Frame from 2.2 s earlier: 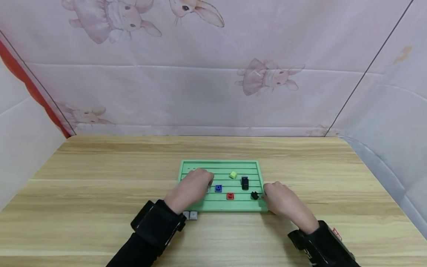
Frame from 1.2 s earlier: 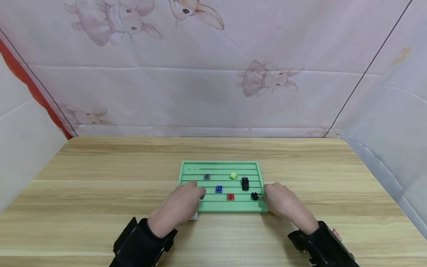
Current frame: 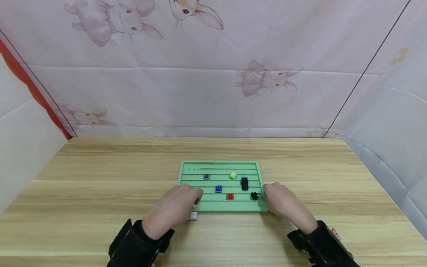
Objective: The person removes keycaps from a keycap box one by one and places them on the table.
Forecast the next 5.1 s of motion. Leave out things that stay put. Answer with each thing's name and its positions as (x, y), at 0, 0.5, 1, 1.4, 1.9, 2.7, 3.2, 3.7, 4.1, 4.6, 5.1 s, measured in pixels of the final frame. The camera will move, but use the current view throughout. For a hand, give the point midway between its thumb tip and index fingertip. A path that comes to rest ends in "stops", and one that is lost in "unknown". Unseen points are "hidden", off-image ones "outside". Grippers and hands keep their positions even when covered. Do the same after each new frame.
left hand: (190, 204) (189, 204) (193, 209) (202, 214) (203, 218) (205, 218) (202, 216) (200, 215) (195, 209) (188, 204) (187, 199)

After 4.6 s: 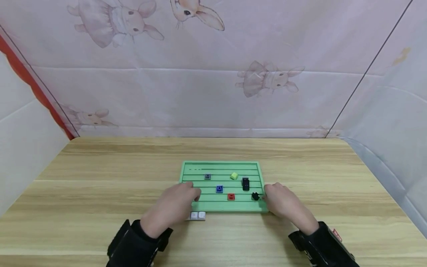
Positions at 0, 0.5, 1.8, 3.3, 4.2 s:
left hand: (190, 204) (188, 199) (202, 178) (203, 181) (197, 198)

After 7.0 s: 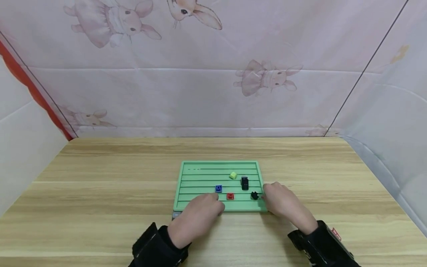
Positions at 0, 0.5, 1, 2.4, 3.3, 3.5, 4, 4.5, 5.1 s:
left hand: (214, 214) (213, 217) (214, 215) (208, 214) (200, 205) (199, 204) (200, 201) (209, 194) (217, 186)

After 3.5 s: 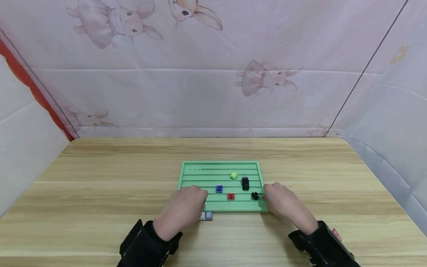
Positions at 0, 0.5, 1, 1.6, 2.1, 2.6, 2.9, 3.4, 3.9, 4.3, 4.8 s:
left hand: (199, 204) (200, 201) (210, 194) (217, 186) (216, 191) (217, 189) (214, 194) (206, 203) stops

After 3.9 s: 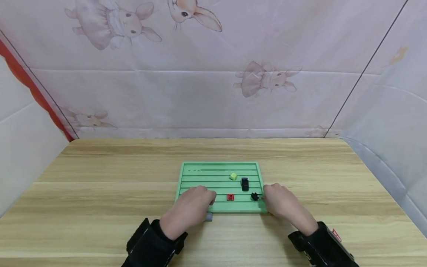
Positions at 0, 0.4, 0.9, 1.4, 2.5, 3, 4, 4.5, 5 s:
left hand: (204, 205) (204, 204) (203, 204) (205, 202) (219, 213) (219, 214) (214, 210) (203, 203) (197, 201)

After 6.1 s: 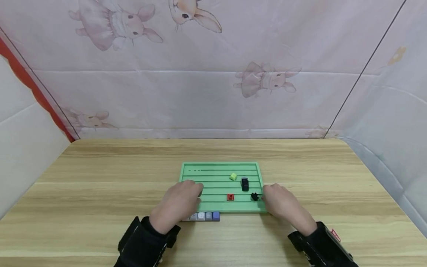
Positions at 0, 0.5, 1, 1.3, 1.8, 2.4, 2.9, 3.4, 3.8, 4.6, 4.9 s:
left hand: (195, 199) (198, 197) (185, 197) (180, 197) (176, 198) stops
right hand: (261, 199) (261, 199) (261, 199) (261, 199) (261, 199) (260, 199) (261, 199) (258, 194) (245, 191) (231, 195) (229, 197)

